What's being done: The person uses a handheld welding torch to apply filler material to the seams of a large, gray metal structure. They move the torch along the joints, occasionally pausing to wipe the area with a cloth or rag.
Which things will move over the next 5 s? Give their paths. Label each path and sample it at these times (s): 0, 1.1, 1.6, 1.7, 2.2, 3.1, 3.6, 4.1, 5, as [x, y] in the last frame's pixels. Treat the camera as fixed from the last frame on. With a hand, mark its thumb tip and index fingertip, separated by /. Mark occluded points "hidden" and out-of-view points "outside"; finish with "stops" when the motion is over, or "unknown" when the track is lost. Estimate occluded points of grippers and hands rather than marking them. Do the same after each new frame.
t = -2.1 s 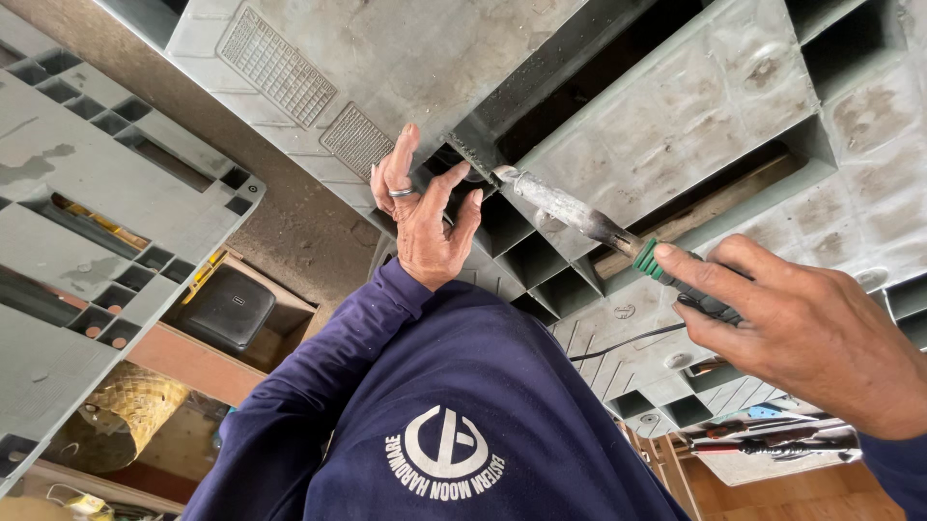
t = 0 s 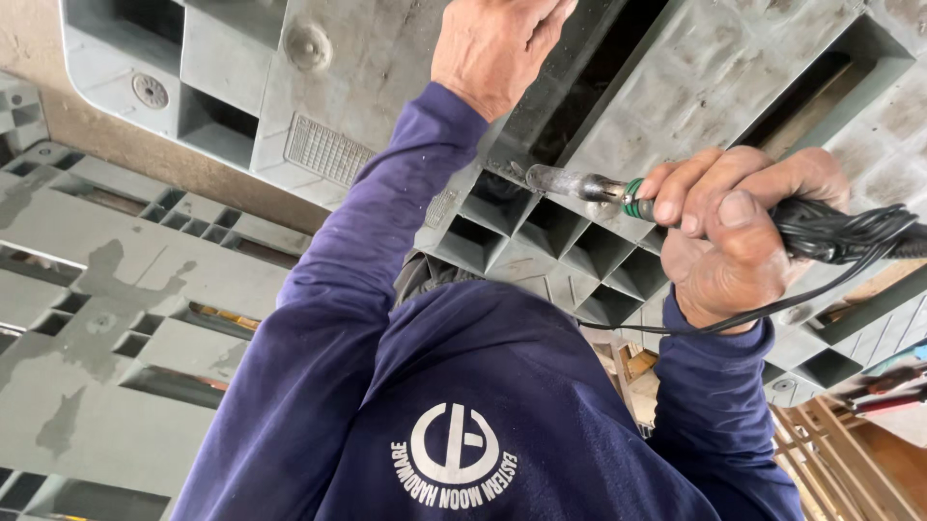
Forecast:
soldering iron with green and black handle: [637, 198] [620, 181] [635, 176] [642, 178] [661, 176] [665, 162] [646, 152] [647, 131] [686, 160]
left hand: [569, 8]/[561, 1] [560, 5]/outside [558, 6]/outside [556, 6]/outside [491, 203]/[493, 189] [491, 198]/[494, 174] [501, 206]/[497, 174] [490, 196]/[488, 177] [504, 209]/[498, 173]
right hand: [733, 199]/[742, 204] [732, 166]/[738, 177] [760, 151]/[757, 171] [773, 160]/[763, 179] [800, 165]/[793, 170] [802, 150]/[796, 156] [800, 113]/[793, 126] [804, 70]/[807, 80] [830, 140]/[810, 153]

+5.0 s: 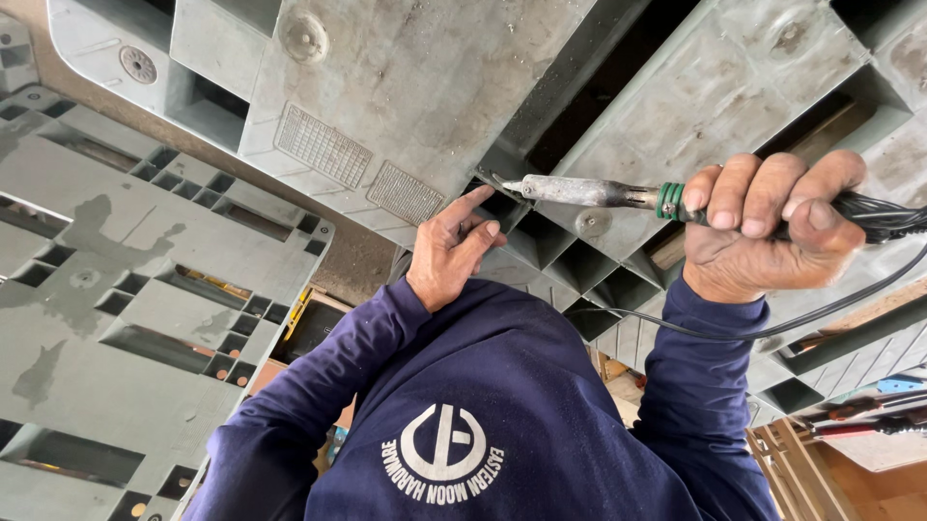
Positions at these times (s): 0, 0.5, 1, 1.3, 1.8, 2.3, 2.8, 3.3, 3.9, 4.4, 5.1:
soldering iron with green and black handle: [671, 201] [664, 201] [649, 198] [639, 197] [624, 192] [596, 186] [648, 196] [652, 205] [641, 202] [616, 195] [622, 215]
left hand: [491, 226]/[489, 188] [494, 230]/[490, 190] [496, 229]/[490, 189] [495, 231]/[490, 188] [489, 230]/[487, 184] [486, 230]/[483, 180] [486, 230]/[482, 179] [491, 231]/[483, 178] [494, 235]/[482, 176] [499, 237]/[486, 177] [503, 241]/[487, 177]
right hand: [811, 203]/[792, 212] [802, 206]/[794, 206] [784, 205]/[784, 205] [787, 188]/[772, 200] [781, 179]/[773, 188] [741, 159]/[741, 180] [794, 185]/[785, 200] [794, 208]/[787, 216] [774, 190]/[776, 202] [709, 154]/[730, 177] [734, 197]/[739, 203]

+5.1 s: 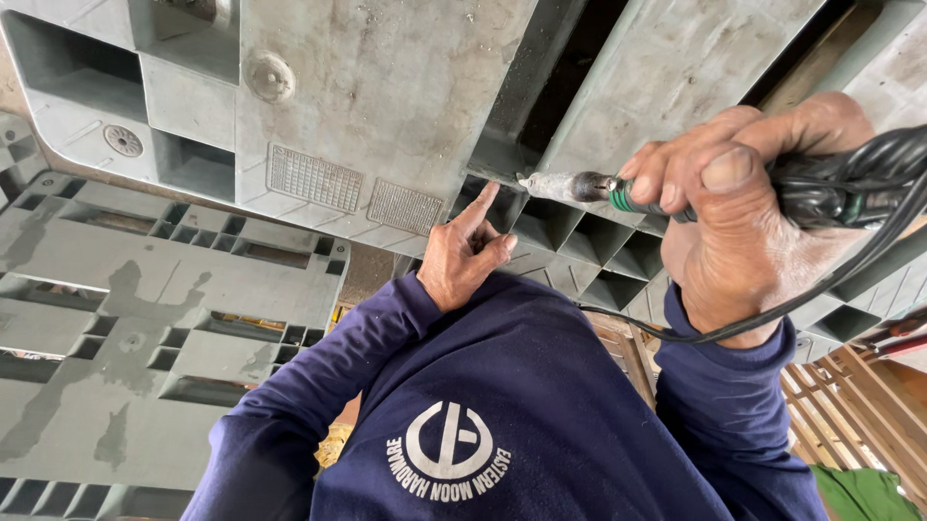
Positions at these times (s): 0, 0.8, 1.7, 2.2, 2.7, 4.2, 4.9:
soldering iron with green and black handle: [621, 192] [604, 194] [571, 181] [613, 194] [646, 218] [600, 199] [598, 208]
left hand: [512, 241]/[489, 180] [507, 244]/[488, 180] [506, 240]/[490, 180] [501, 232]/[487, 175] [489, 197]/[483, 187] [478, 188]/[483, 165] [480, 184]/[487, 161]
right hand: [728, 158]/[737, 164] [734, 182]/[722, 182] [690, 144]/[694, 154] [726, 163]/[730, 170] [777, 240]/[736, 263] [706, 170]/[710, 182] [668, 183]/[687, 205]

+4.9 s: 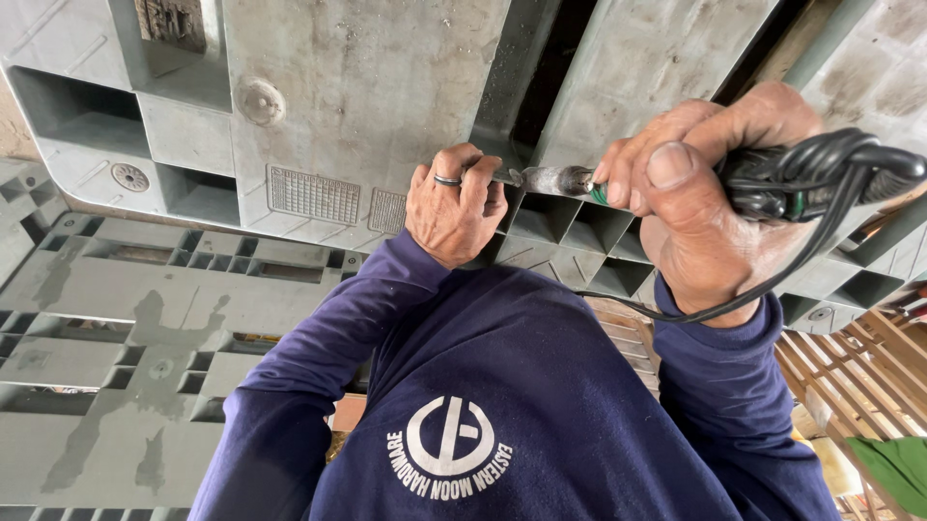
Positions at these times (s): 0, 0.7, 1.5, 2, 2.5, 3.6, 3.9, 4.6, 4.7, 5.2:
soldering iron with green and black handle: [600, 185] [613, 172] [614, 166] [615, 170] [636, 202] [612, 422] [584, 413] [586, 323] [575, 321] [551, 305]
left hand: [492, 179]/[493, 155] [488, 177]/[491, 151] [493, 171]/[489, 147] [488, 175]/[486, 147] [494, 172]/[488, 133] [589, 458]/[596, 435] [571, 464]/[591, 427] [549, 364]/[571, 328] [542, 339]/[563, 314] [622, 146]/[629, 138]
right hand: [666, 146]/[695, 165] [716, 123]/[726, 145] [709, 127]/[725, 134] [714, 117]/[722, 127] [706, 141]/[706, 157] outside/[604, 505] [495, 482]/[555, 485] [561, 336]/[570, 305] [555, 338]/[571, 308] [526, 336]/[565, 299]

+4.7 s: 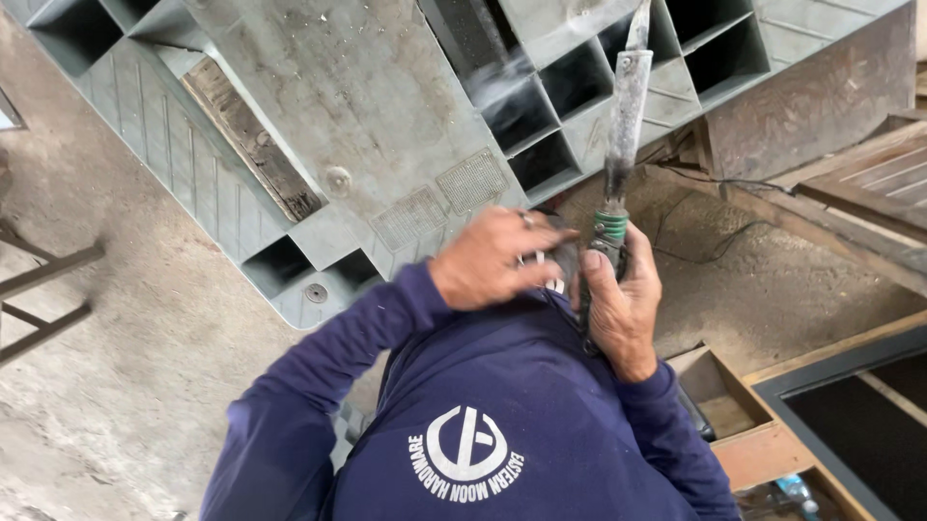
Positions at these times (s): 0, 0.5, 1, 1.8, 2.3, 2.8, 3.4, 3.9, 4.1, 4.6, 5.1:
soldering iron with green and black handle: [610, 229] [557, 231] [538, 220] [496, 235] [485, 213] [489, 215] [513, 257] [523, 227] [508, 251] [520, 231] [527, 226]
left hand: [553, 264]/[561, 229] [471, 82]/[473, 72] [468, 87]/[473, 85] [465, 75]/[465, 70] [461, 74]/[463, 68] [459, 78]/[459, 71] [439, 42]/outside [437, 43]/[446, 7] [439, 44]/[446, 19] [447, 66]/[446, 60] [454, 75]/[449, 69]
right hand: [591, 257]/[605, 222] [548, 272]/[575, 218] [524, 254]/[557, 199] [518, 258]/[489, 233] [516, 239]/[464, 209] [522, 237]/[468, 212] [534, 272]/[502, 259] [558, 250]/[500, 230] [516, 269]/[504, 240] [506, 267]/[540, 209] [511, 259]/[551, 203]

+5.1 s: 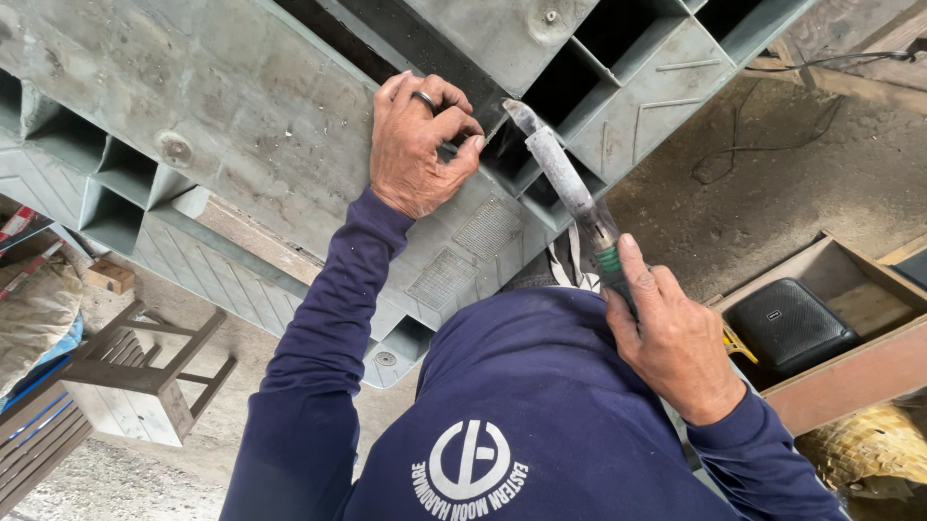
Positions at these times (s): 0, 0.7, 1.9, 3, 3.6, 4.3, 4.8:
soldering iron with green and black handle: [611, 260] [649, 273] [637, 173] [610, 182] [592, 204] [640, 199] [675, 199]
left hand: [477, 143]/[470, 140] [475, 140]/[468, 134] [469, 141]/[472, 134] [464, 137]/[471, 131] [465, 137]/[476, 130] [463, 137]/[476, 134] [443, 133]/[457, 123]
right hand: [607, 297]/[629, 232] [653, 313]/[662, 252] [677, 204]/[623, 171] [648, 221]/[600, 180] [635, 237]/[587, 201] [689, 230]/[632, 197] [720, 249]/[686, 196]

